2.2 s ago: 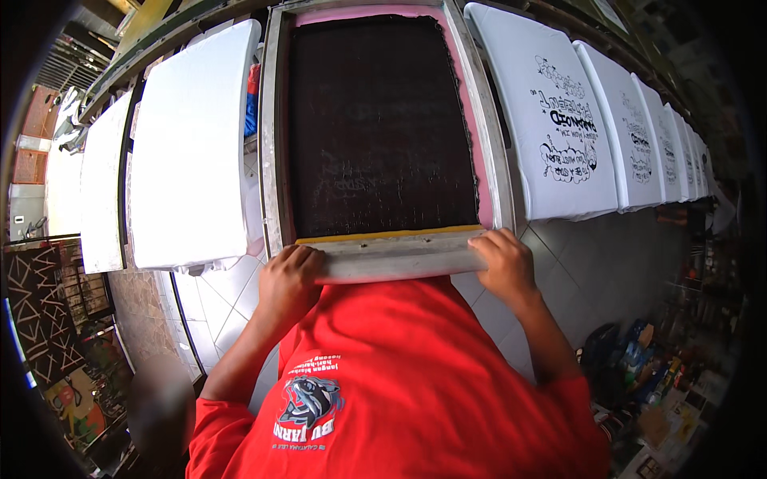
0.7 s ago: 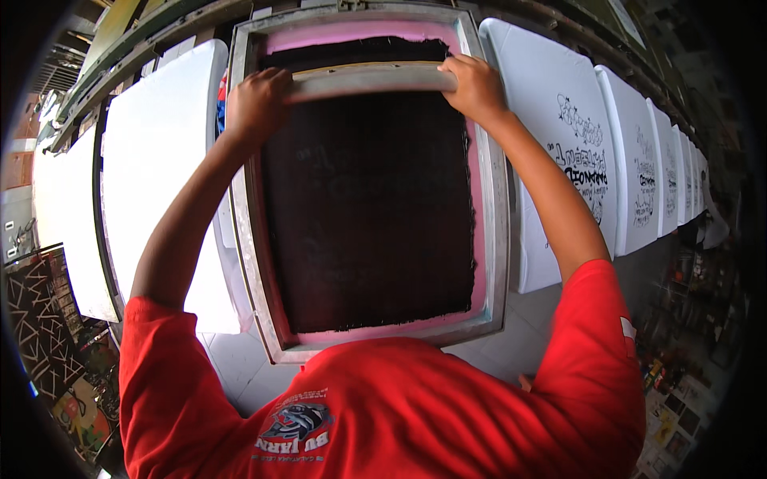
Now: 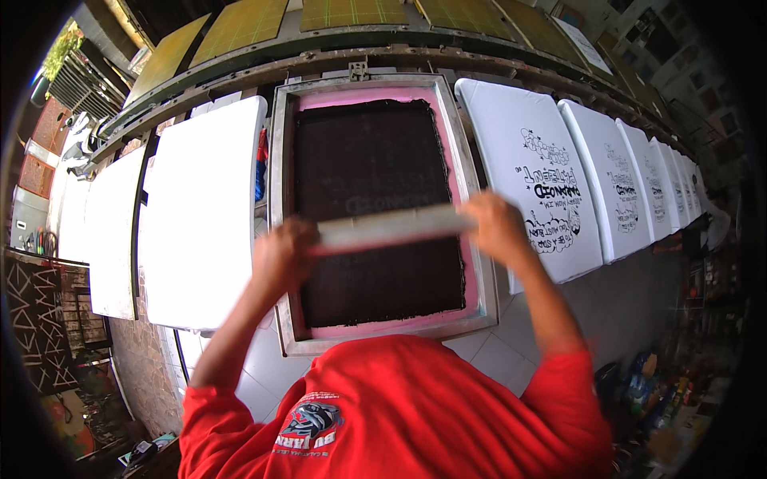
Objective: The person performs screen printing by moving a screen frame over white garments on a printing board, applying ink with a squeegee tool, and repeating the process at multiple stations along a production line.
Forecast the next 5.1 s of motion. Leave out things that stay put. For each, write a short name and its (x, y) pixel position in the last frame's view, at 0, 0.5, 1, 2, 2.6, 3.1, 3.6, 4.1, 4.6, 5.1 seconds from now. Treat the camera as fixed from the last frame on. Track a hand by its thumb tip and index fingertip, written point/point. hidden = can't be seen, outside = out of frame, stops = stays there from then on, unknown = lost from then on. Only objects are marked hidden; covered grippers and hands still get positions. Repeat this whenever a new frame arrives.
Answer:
aluminum screen printing frame with black ink: (376, 201) (376, 201) (376, 201) (245, 227) (190, 251) (193, 241) (196, 228) (199, 227) stops
metal squeegee with yellow blade: (386, 229) (389, 316) (389, 322) (263, 348) (207, 349) (208, 338) (210, 323) (214, 322) stops
left hand: (308, 247)/(310, 232) (337, 347)/(335, 327) (328, 340)/(308, 321) (159, 322)/(175, 335) (140, 326)/(149, 340) (147, 315)/(159, 326) (147, 301)/(159, 311) (152, 298)/(163, 310) (154, 298)/(165, 308) (157, 297)/(168, 307)
right hand: (466, 224)/(462, 210) (455, 326)/(454, 311) (466, 323)/(486, 300) (374, 318)/(380, 326) (278, 332)/(290, 339) (293, 322)/(303, 328) (301, 307)/(311, 313) (307, 308)/(318, 306) (309, 303)/(320, 307) (310, 299)/(319, 303)

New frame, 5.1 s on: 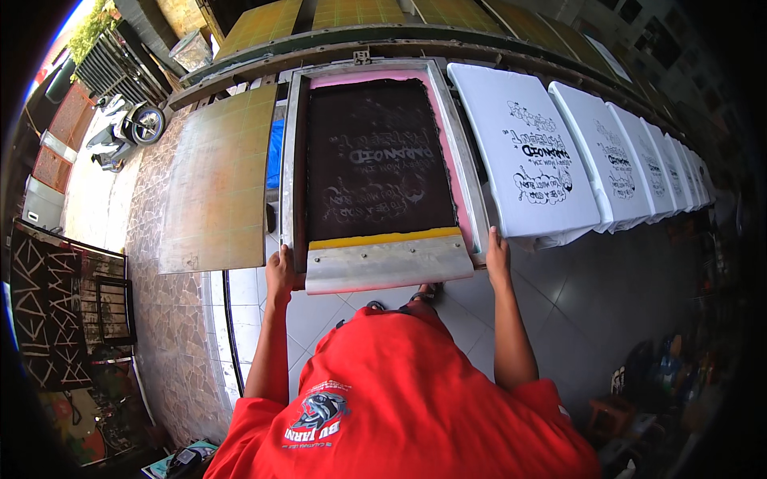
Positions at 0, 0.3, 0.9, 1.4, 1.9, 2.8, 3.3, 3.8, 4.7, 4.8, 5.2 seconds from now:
metal squeegee with yellow blade: (387, 261) (388, 259) (385, 263) (387, 248) (388, 237) (369, 82) (368, 95) (381, 167) (386, 218) (388, 223) (391, 240)
left hand: (283, 245)/(292, 260) (270, 255)/(279, 255) (261, 260)/(272, 257) (272, 252)/(283, 251) (329, 258)/(325, 237) (320, 91)/(319, 85) (319, 105)/(320, 97) (314, 182)/(306, 169) (324, 232)/(321, 222) (323, 237)/(321, 227) (316, 254)/(322, 241)
right hand: (492, 227)/(485, 238) (501, 236)/(499, 234) (448, 282)/(445, 262) (456, 256)/(454, 234) (455, 238)/(455, 225) (415, 83)/(416, 74) (420, 101)/(416, 88) (449, 176)/(452, 162) (451, 220)/(458, 210) (452, 222)/(459, 214) (468, 241)/(462, 227)

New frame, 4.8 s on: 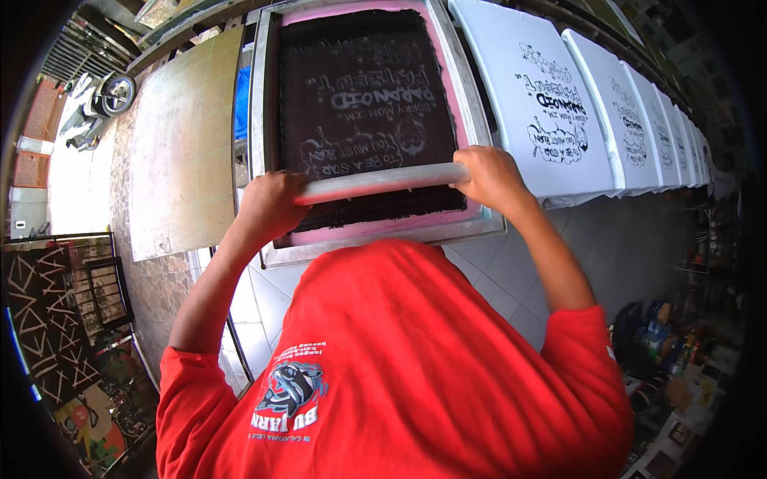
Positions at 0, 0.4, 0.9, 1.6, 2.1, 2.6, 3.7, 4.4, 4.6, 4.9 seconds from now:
metal squeegee with yellow blade: (380, 182) (384, 204) (378, 212) (360, 51) (360, 18) (383, 240) (376, 170) (380, 230) (376, 209) (368, 131)
left hand: (302, 204)/(299, 190) (294, 226)/(301, 211) (304, 241)/(308, 223) (289, 73)/(295, 62) (288, 39)/(280, 30) (306, 264)/(308, 250) (301, 202)/(301, 187) (306, 258)/(306, 239) (300, 237)/(304, 218) (293, 157)/(296, 140)
right hand: (457, 180)/(466, 171) (476, 204)/(471, 188) (464, 205)/(461, 200) (430, 52)/(422, 41) (428, 21)/(433, 9) (475, 234)/(468, 224) (462, 170)/(454, 154) (468, 223)/(462, 216) (464, 205)/(459, 196) (451, 133)/(443, 120)

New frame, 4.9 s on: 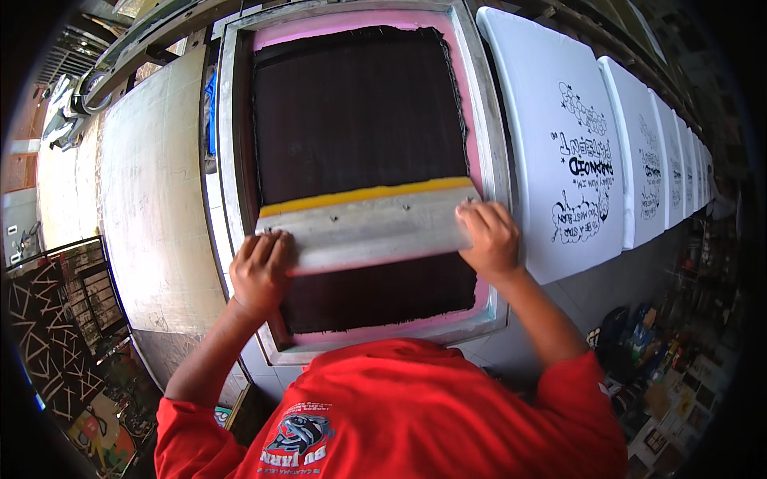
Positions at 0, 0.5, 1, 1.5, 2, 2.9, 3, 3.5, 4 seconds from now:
aluminum screen printing frame with black ink: (360, 162) (360, 162) (360, 162) (360, 162) (360, 162) (372, 181) (392, 188) (587, 326) (586, 398)
metal squeegee with yellow blade: (372, 226) (350, 50) (376, 158) (385, 329) (386, 326) (389, 331) (398, 346) (504, 394) (516, 426)
left hand: (283, 253)/(285, 235) (266, 78)/(258, 64) (239, 192)/(235, 181) (316, 348)/(318, 338) (336, 352)/(323, 333) (243, 317)/(258, 328) (247, 328)/(262, 338) (466, 380)/(444, 370) (552, 390)/(536, 376)
right hand: (470, 223)/(463, 212) (426, 53)/(437, 38) (487, 150)/(505, 137) (472, 318)/(467, 315) (439, 338)/(461, 316) (528, 275)/(518, 270) (544, 294)/(529, 290) (575, 412)/(570, 403) (555, 417)/(548, 410)

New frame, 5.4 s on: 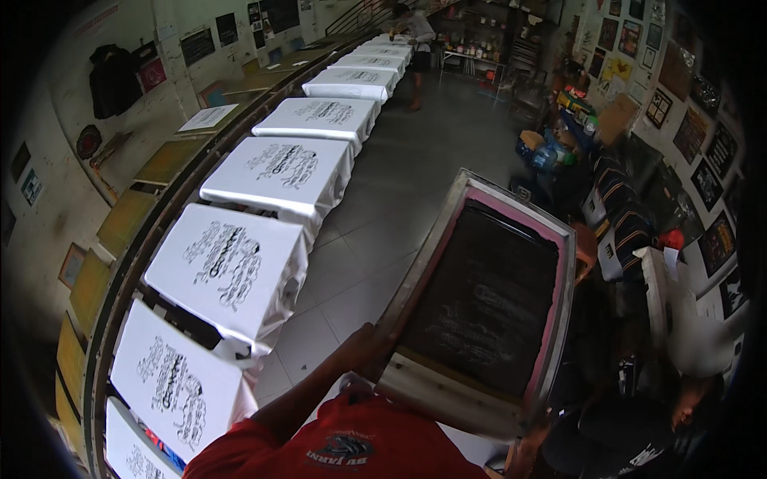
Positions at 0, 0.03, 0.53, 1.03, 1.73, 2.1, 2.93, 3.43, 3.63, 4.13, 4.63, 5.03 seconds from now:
aluminum screen printing frame with black ink: (482, 302) (469, 292) (491, 171) (496, 114) (484, 76) (491, 71) (482, 51) (476, 44) (468, 40) (454, 34) (439, 31) (427, 30)
metal squeegee with yellow blade: (453, 393) (447, 384) (466, 251) (477, 162) (475, 108) (485, 98) (482, 72) (480, 61) (475, 57) (463, 48) (452, 43) (441, 41)
left hand: (384, 339)/(373, 333) (382, 332)/(370, 327) (415, 191)/(405, 203) (437, 123)/(434, 133) (445, 85)/(442, 92) (461, 76)/(459, 83) (462, 58)/(460, 62) (461, 51)/(459, 54) (456, 48)/(455, 51) (446, 40)/(444, 44) (437, 34)/(436, 38) (427, 32)/(426, 36)
right hand: (544, 406)/(536, 405) (543, 397)/(535, 397) (548, 285)/(536, 295) (541, 184)/(535, 202) (524, 123)/(519, 133) (525, 113)/(522, 122) (513, 79)/(514, 86) (506, 65)/(505, 70) (499, 59)/(499, 63) (483, 49)/(484, 53) (467, 41)/(468, 45) (457, 40)/(457, 42)

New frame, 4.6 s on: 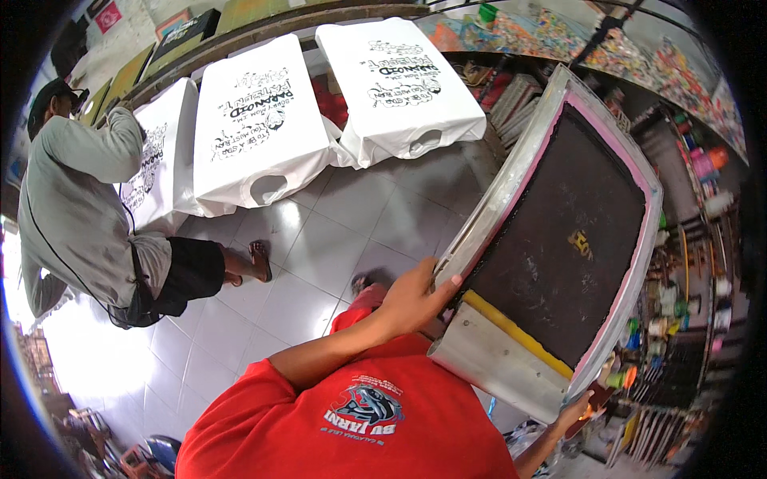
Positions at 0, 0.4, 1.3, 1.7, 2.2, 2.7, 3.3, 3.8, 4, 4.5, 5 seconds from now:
aluminum screen printing frame with black ink: (561, 242) (557, 162) (517, 93) (518, 90) (514, 87) (513, 91) (503, 86) (442, 64) (416, 66) (396, 74) (397, 73)
metal squeegee with yellow blade: (505, 357) (530, 269) (538, 164) (540, 162) (534, 157) (531, 157) (525, 153) (472, 130) (449, 134) (432, 141) (427, 138)
left hand: (456, 277)/(435, 275) (483, 173)/(462, 182) (486, 97)/(468, 107) (481, 93)/(462, 99) (478, 86)/(459, 95) (474, 87)/(461, 97) (465, 90)/(451, 100) (389, 96)/(382, 107) (348, 117)/(340, 133) (330, 140)/(329, 152) (328, 132)/(323, 146)
right hand: (590, 391)/(582, 387) (609, 309)/(605, 310) (607, 173)/(603, 188) (609, 172)/(607, 184) (605, 168)/(602, 184) (604, 173)/(597, 186) (595, 165)/(590, 177) (548, 123)/(540, 136) (518, 110)/(515, 127) (500, 106)/(496, 122) (497, 107)/(494, 126)

